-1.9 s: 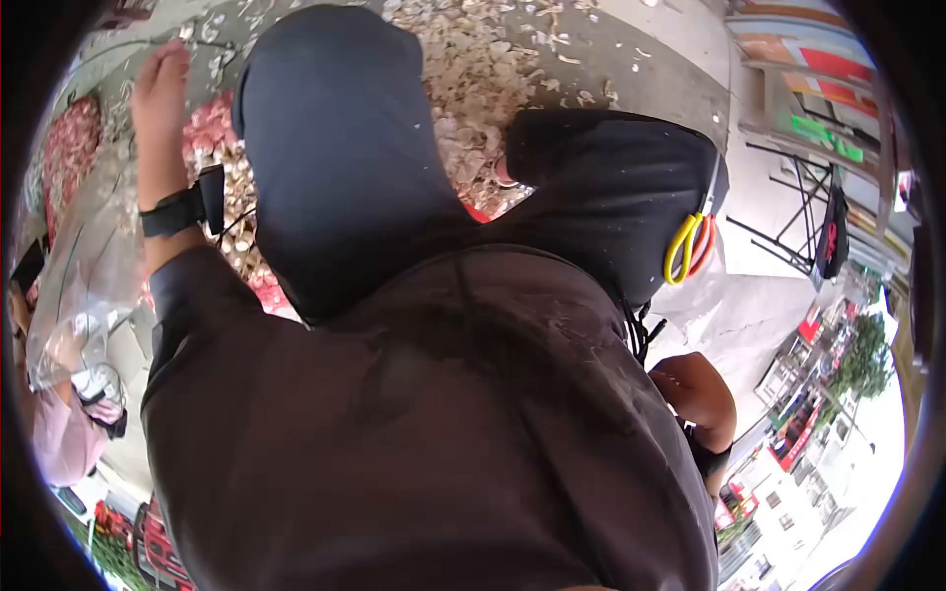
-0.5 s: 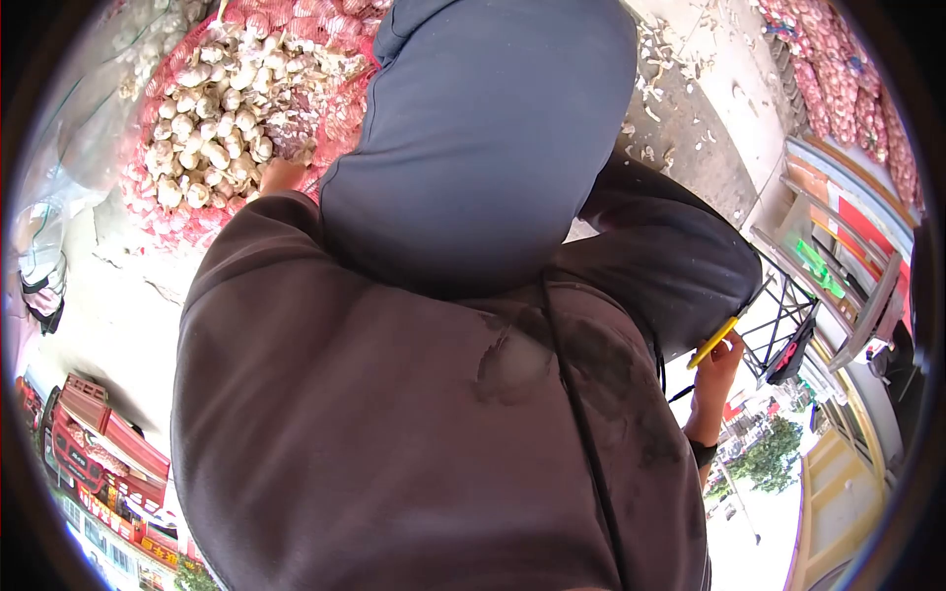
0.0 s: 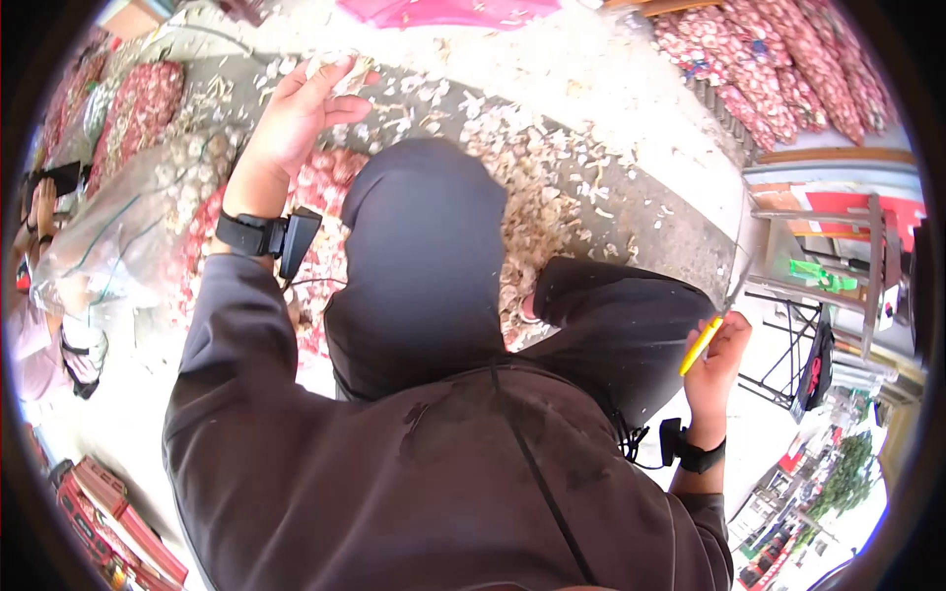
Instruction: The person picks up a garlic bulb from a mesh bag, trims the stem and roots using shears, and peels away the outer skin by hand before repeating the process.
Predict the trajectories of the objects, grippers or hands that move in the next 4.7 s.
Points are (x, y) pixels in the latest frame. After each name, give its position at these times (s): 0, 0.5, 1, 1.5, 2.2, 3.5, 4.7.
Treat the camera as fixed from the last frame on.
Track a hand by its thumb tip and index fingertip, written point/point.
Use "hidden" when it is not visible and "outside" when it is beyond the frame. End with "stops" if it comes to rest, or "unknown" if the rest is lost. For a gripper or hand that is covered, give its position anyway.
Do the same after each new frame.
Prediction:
yellow and orange handled shears: (714, 324) (698, 311) (665, 308) (718, 353) (705, 359) stops
garlic bulb: (333, 74) (698, 238) (659, 234) (646, 246) (671, 289) (658, 281) (647, 260)
left hand: (343, 64)/(359, 65) (695, 223)/(707, 233) (667, 251)/(657, 236) (668, 269)/(669, 244) (665, 287)/(674, 259) (668, 286)/(671, 265) (658, 247)/(667, 237)
right hand: (692, 334)/(722, 313) (657, 335)/(719, 307) (647, 312)/(679, 309) (709, 358)/(730, 364) (669, 315)/(683, 290) (689, 283)/(664, 262) (665, 262)/(639, 250)

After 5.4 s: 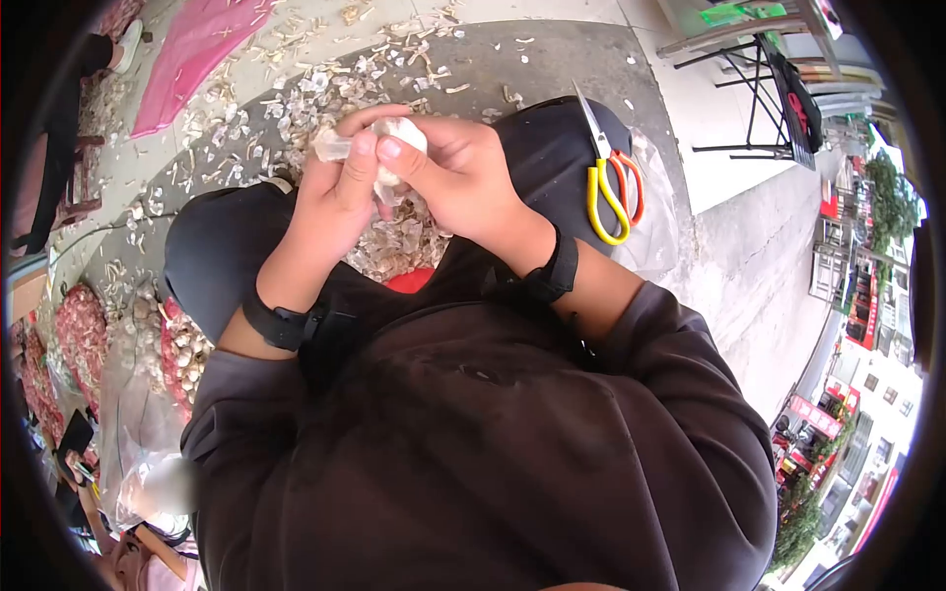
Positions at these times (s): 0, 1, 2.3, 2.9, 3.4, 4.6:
garlic bulb: (396, 146) (385, 162) (351, 130) (368, 166) (356, 177) (350, 153)
left hand: (364, 120)/(409, 118) (372, 143)/(387, 132) (312, 108)/(359, 100) (356, 135)/(377, 134) (348, 134)/(368, 127) (375, 168)/(370, 122)
right hand: (382, 146)/(376, 160) (399, 118)/(384, 151) (369, 139)/(375, 124) (356, 181)/(355, 144) (356, 225)/(316, 132) (396, 191)/(324, 162)

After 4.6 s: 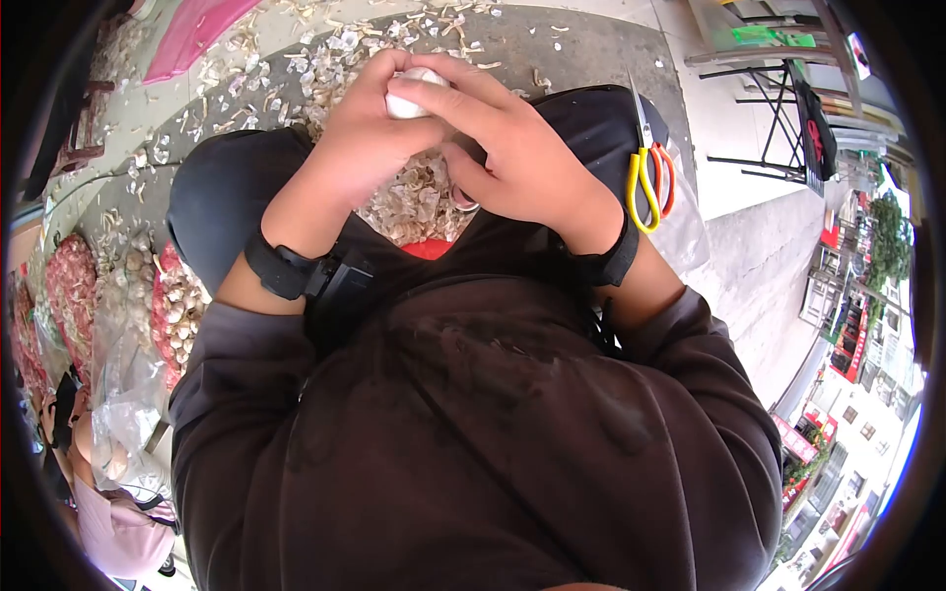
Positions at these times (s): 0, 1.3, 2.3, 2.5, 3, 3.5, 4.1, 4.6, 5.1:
yellow and orange handled shears: (647, 157) (647, 157) (647, 157) (647, 157) (645, 166) (645, 160) (640, 148) (632, 145) (616, 130)
garlic bulb: (415, 95) (608, 208) hidden hidden hidden hidden hidden hidden hidden
red mesh bag of garlic: (177, 310) (177, 310) (177, 310) (177, 310) (188, 334) (201, 315) (194, 318) (162, 347) (185, 356)
left hand: (436, 116)/(434, 70) (448, 126)/(487, 82) (91, 230)/(90, 215) (154, 338)/(151, 344) (183, 352)/(179, 361) (176, 381)/(178, 384) (175, 371)/(183, 379) (199, 380)/(210, 396) (220, 309)/(237, 310)
right hand: (460, 140)/(398, 93) (582, 223)/(587, 206) (635, 296)/(631, 285) (638, 342)/(648, 350) (609, 218)/(596, 162) (602, 195)/(598, 150) (595, 175)/(597, 138) (577, 170)/(589, 137) (559, 166)/(571, 132)

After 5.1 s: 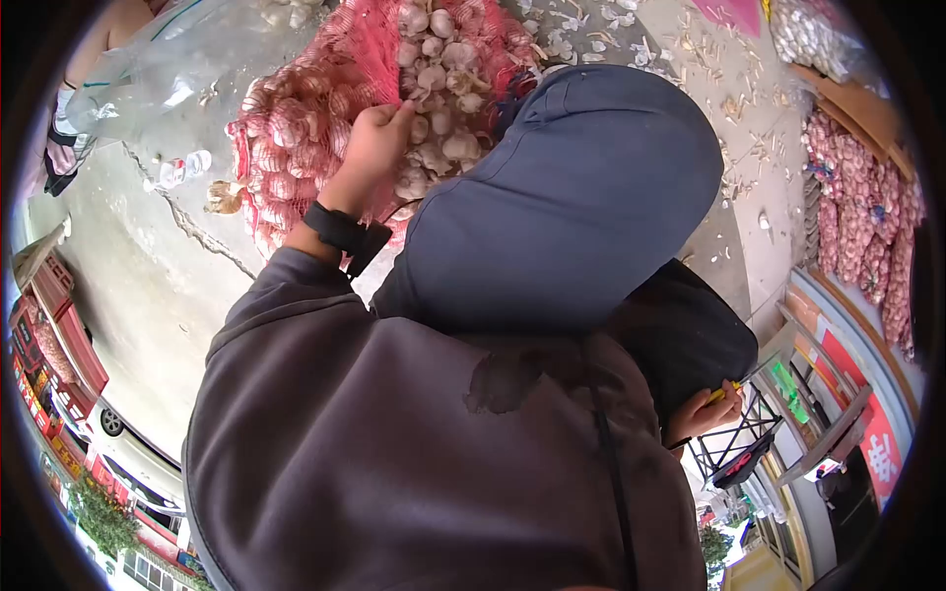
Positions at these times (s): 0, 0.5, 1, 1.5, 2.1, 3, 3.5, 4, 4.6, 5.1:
yellow and orange handled shears: (724, 392) (718, 404) (712, 410) (703, 412) (769, 428) (770, 310) (770, 299) (788, 313) (792, 329) (792, 334)
garlic bulb: hidden hidden hidden hidden (371, 81) (859, 288) (837, 283) (827, 277) (805, 316) (805, 343)
red mesh bag of garlic: (377, 111) (397, 130) (619, 64) stops
left hand: (410, 104)/(417, 127) (274, 138)/(271, 148) (350, 140)/(327, 112) (370, 121)/(380, 85) (380, 108)/(381, 94) (881, 287)/(870, 265) (840, 307)/(844, 264) (823, 297)/(837, 278) (834, 306)/(807, 307) (809, 340)/(825, 336)
right hand: (710, 391)/(727, 385) (707, 402)/(721, 395) (716, 420)/(723, 412) (696, 419)/(711, 412) (746, 432)/(770, 419) (766, 324)/(783, 317) (770, 309)/(776, 307) (790, 319)/(795, 327) (793, 330)/(815, 319) (805, 351)/(809, 323)

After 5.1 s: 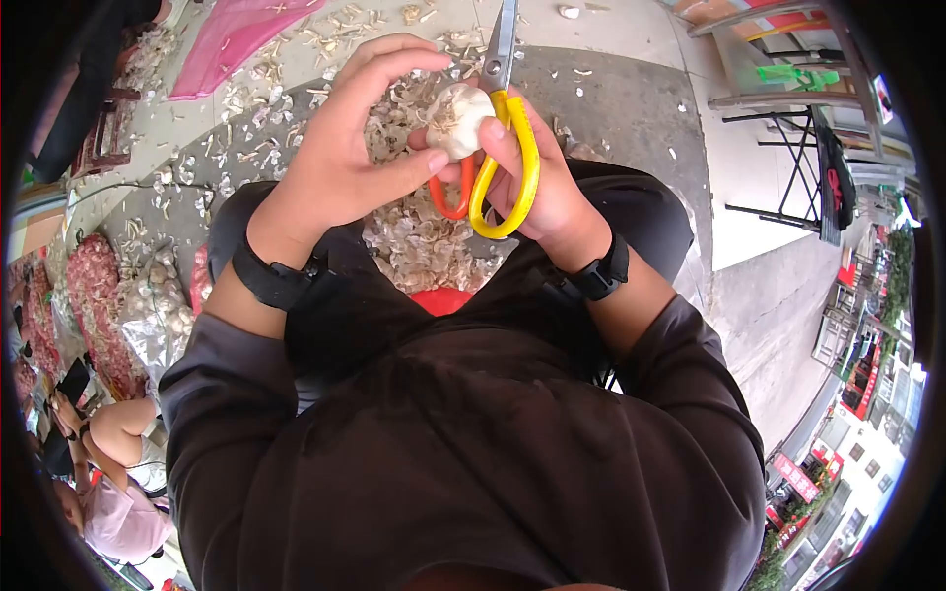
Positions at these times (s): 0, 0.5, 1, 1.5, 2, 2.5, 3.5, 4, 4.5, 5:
yellow and orange handled shears: (497, 112) (474, 105) (439, 147) (435, 157) (431, 153) (442, 146) (460, 139) (454, 146) (445, 157) (542, 124)
garlic bulb: (458, 120) (393, 91) (361, 83) (368, 82) (361, 77) (364, 83) (367, 96) (357, 96) stops
left hand: (439, 118)/(448, 70) (414, 96)/(409, 49) (396, 111)/(355, 47) (394, 111)/(381, 37) (387, 107)/(370, 31) (394, 112)/(384, 38) (349, 121)/(394, 62) (344, 106)/(378, 78) (351, 104)/(376, 77) (386, 113)/(384, 82)
right hand: (477, 119)/(456, 88) (460, 120)/(444, 89) (427, 190)/(442, 105) (420, 176)/(435, 103) (430, 165)/(434, 104) (442, 160)/(445, 110) (434, 158)/(476, 73) (442, 162)/(461, 93) (439, 166)/(454, 147) (548, 142)/(566, 91)

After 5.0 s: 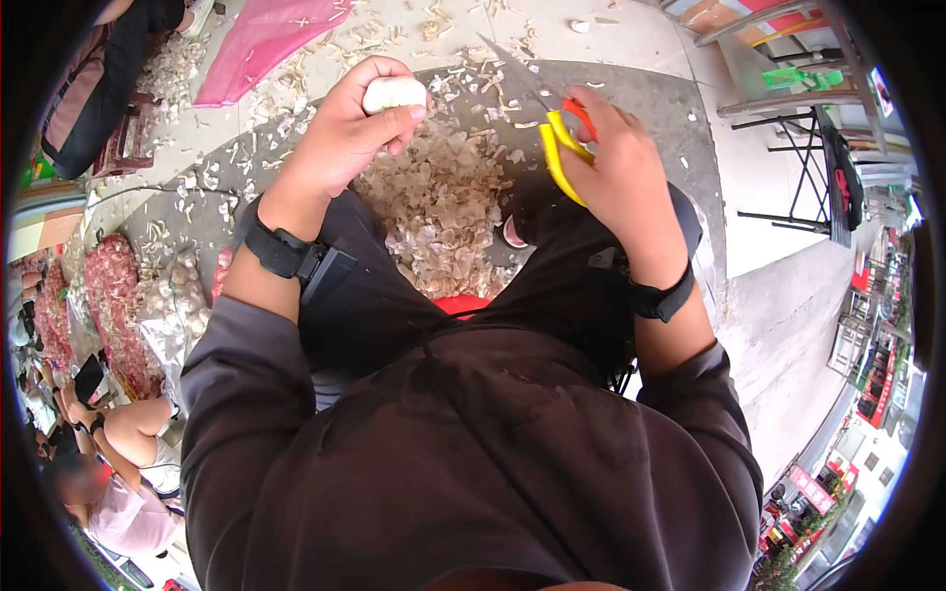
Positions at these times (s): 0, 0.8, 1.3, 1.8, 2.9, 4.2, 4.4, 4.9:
yellow and orange handled shears: (557, 121) (644, 256) (636, 283) stops
garlic bulb: (395, 98) (353, 122) (357, 134) (451, 185) (541, 225) hidden hidden hidden
left hand: (420, 113)/(417, 86) (344, 91)/(372, 108) (323, 119)/(349, 78) (414, 162)/(437, 138) (491, 186)/(516, 178) (324, 152)/(337, 126) (161, 225)/(162, 205) (288, 296)/(269, 287)
right hand: (564, 140)/(578, 94) (649, 284)/(668, 259) (656, 276)/(666, 256) (410, 209)/(429, 162) (526, 233)/(536, 181) (676, 311)/(677, 307) (652, 399)/(654, 399) (646, 290)/(656, 260)

